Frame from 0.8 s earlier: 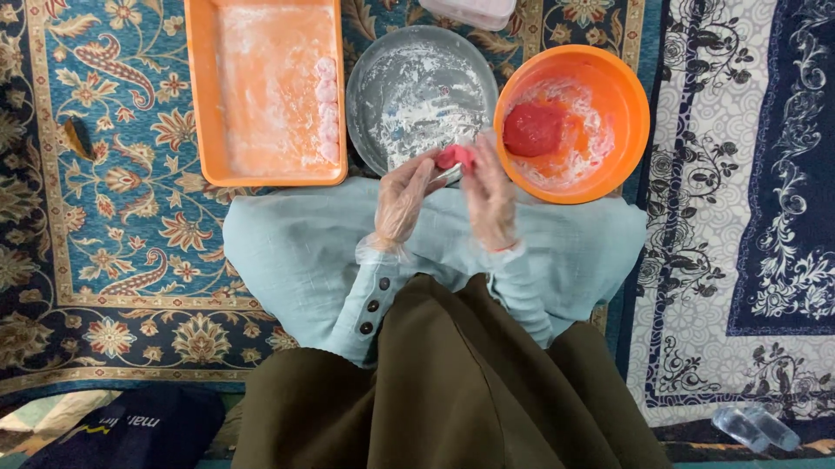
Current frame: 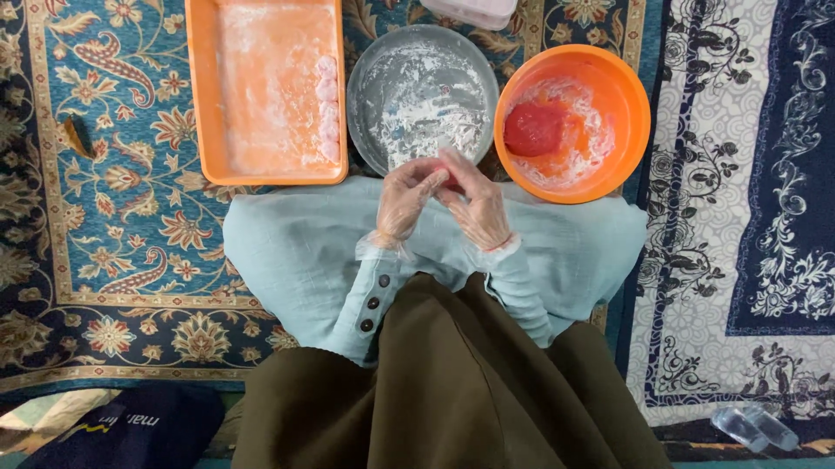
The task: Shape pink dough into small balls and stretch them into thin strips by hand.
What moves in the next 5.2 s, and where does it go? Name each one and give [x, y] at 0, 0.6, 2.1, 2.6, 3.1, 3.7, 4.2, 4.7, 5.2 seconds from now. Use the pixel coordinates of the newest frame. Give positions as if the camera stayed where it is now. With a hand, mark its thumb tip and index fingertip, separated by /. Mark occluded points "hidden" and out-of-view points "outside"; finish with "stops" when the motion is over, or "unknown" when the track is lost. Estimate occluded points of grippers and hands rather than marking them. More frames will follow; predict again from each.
small piece of pink dough: [444, 175] [458, 173] [445, 166] [451, 174] [464, 164] [461, 155] [445, 166] [451, 174] [465, 167]
left hand: [451, 168]/[446, 159] [441, 168]/[434, 167] [432, 162]/[435, 149] [445, 168]/[439, 164] [435, 161]/[430, 160] [449, 163]/[449, 148] [434, 162]/[437, 148] [441, 169]/[437, 165] [433, 163]/[429, 159]
right hand: [433, 190]/[439, 152] [469, 173]/[476, 162] [444, 182]/[467, 143] [450, 178]/[455, 167] [493, 164]/[498, 153] [469, 180]/[470, 140] [434, 187]/[467, 136] [457, 178]/[462, 166] [494, 165]/[503, 144]

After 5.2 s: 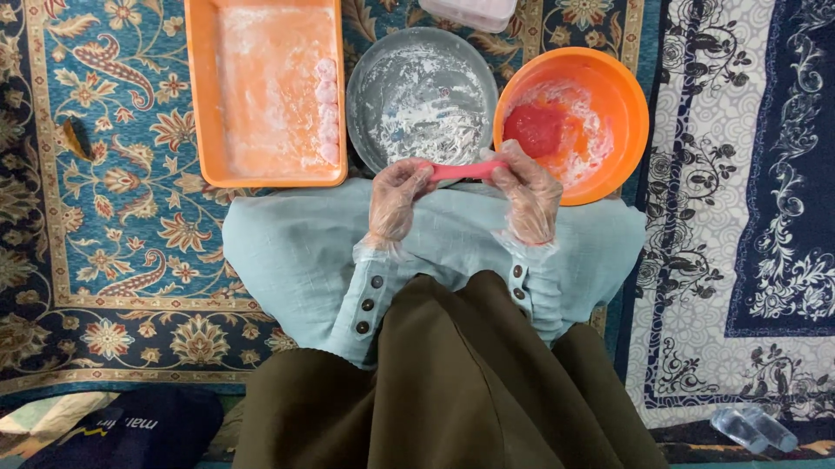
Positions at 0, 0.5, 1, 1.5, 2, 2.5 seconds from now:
small piece of pink dough: [463, 171] [462, 158] [436, 163] [445, 179] [457, 173] [458, 169]
right hand: [492, 168]/[501, 147] [486, 165]/[492, 143] [454, 178]/[475, 144] [459, 181]/[463, 167] [484, 172]/[491, 154] [497, 165]/[497, 152]

